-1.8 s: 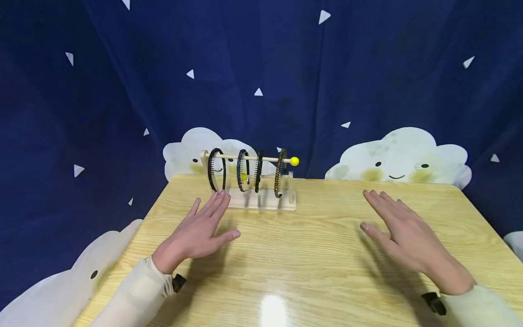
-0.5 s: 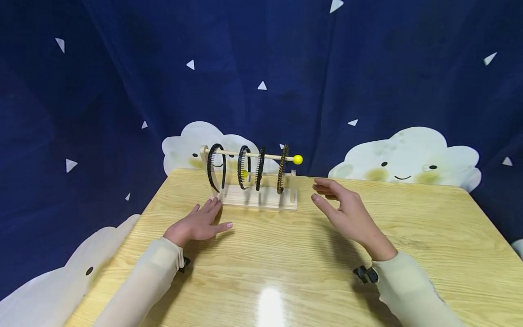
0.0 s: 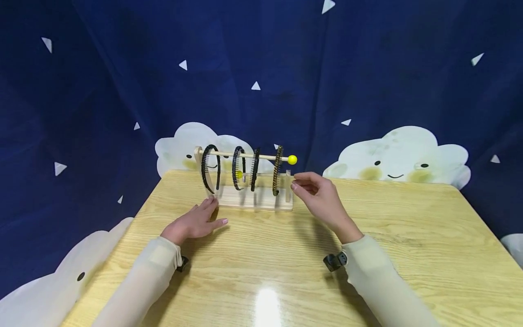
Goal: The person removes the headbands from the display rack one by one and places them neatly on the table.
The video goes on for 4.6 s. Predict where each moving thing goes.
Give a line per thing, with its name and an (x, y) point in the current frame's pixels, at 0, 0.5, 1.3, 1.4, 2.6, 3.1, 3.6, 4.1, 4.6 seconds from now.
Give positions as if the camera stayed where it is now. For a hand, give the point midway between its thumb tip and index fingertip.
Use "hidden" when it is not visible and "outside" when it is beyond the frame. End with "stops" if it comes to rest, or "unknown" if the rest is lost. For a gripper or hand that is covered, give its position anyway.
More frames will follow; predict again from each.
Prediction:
brown patterned toothed headband: (276, 170) (277, 170) (274, 167) (274, 165) (289, 147) (296, 137) (323, 139) (336, 164) (329, 188)
right hand: (295, 182) (281, 178) (274, 176) (274, 174) (289, 155) (296, 147) (323, 152) (340, 182) (340, 209)

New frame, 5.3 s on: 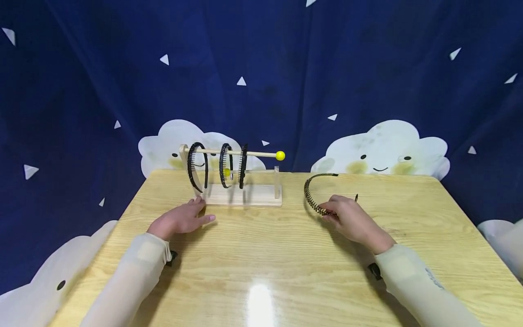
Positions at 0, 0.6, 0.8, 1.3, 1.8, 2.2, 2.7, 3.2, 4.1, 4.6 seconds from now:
brown patterned toothed headband: (311, 200) (307, 203) (307, 203) (309, 204) (308, 205) (307, 206) (321, 217) stops
right hand: (322, 212) (320, 214) (320, 214) (320, 216) (318, 214) (320, 219) (306, 201) (279, 189) (249, 179) (244, 174)

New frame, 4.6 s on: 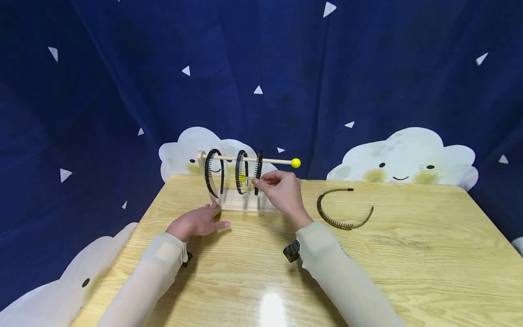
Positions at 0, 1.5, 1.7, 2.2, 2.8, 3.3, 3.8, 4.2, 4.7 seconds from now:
black toothed headband: (259, 172) (269, 162) (272, 160) (276, 155) (280, 153) (284, 147) (290, 140) (297, 133) (311, 132)
right hand: (259, 180) (267, 173) (269, 171) (274, 166) (277, 161) (280, 155) (286, 148) (292, 143) (306, 144)

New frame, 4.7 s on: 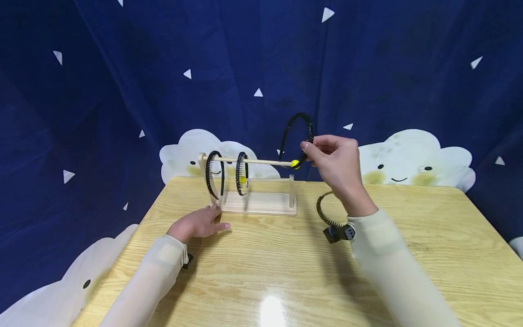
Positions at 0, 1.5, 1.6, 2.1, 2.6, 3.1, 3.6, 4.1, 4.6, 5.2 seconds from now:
black toothed headband: (311, 134) (314, 193) (312, 200) (296, 233) (292, 249) (290, 255) (291, 257) (292, 257) (292, 259) (297, 262)
right hand: (305, 146) (325, 216) (324, 222) (318, 243) (320, 251) (315, 256) (314, 258) (315, 258) (315, 260) (309, 255)

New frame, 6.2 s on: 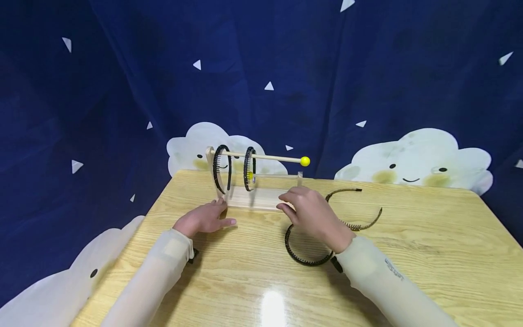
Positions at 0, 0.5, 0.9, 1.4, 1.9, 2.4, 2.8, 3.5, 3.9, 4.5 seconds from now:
glossy black toothed headband: (247, 168) (247, 168) (247, 168) (247, 168) (246, 168) (246, 169) (247, 168) (250, 164) (253, 160) (255, 154)
right hand: (281, 203) (272, 187) (266, 174) (256, 162) (251, 158) (249, 160) (252, 161) (257, 152) (259, 148) (259, 140)

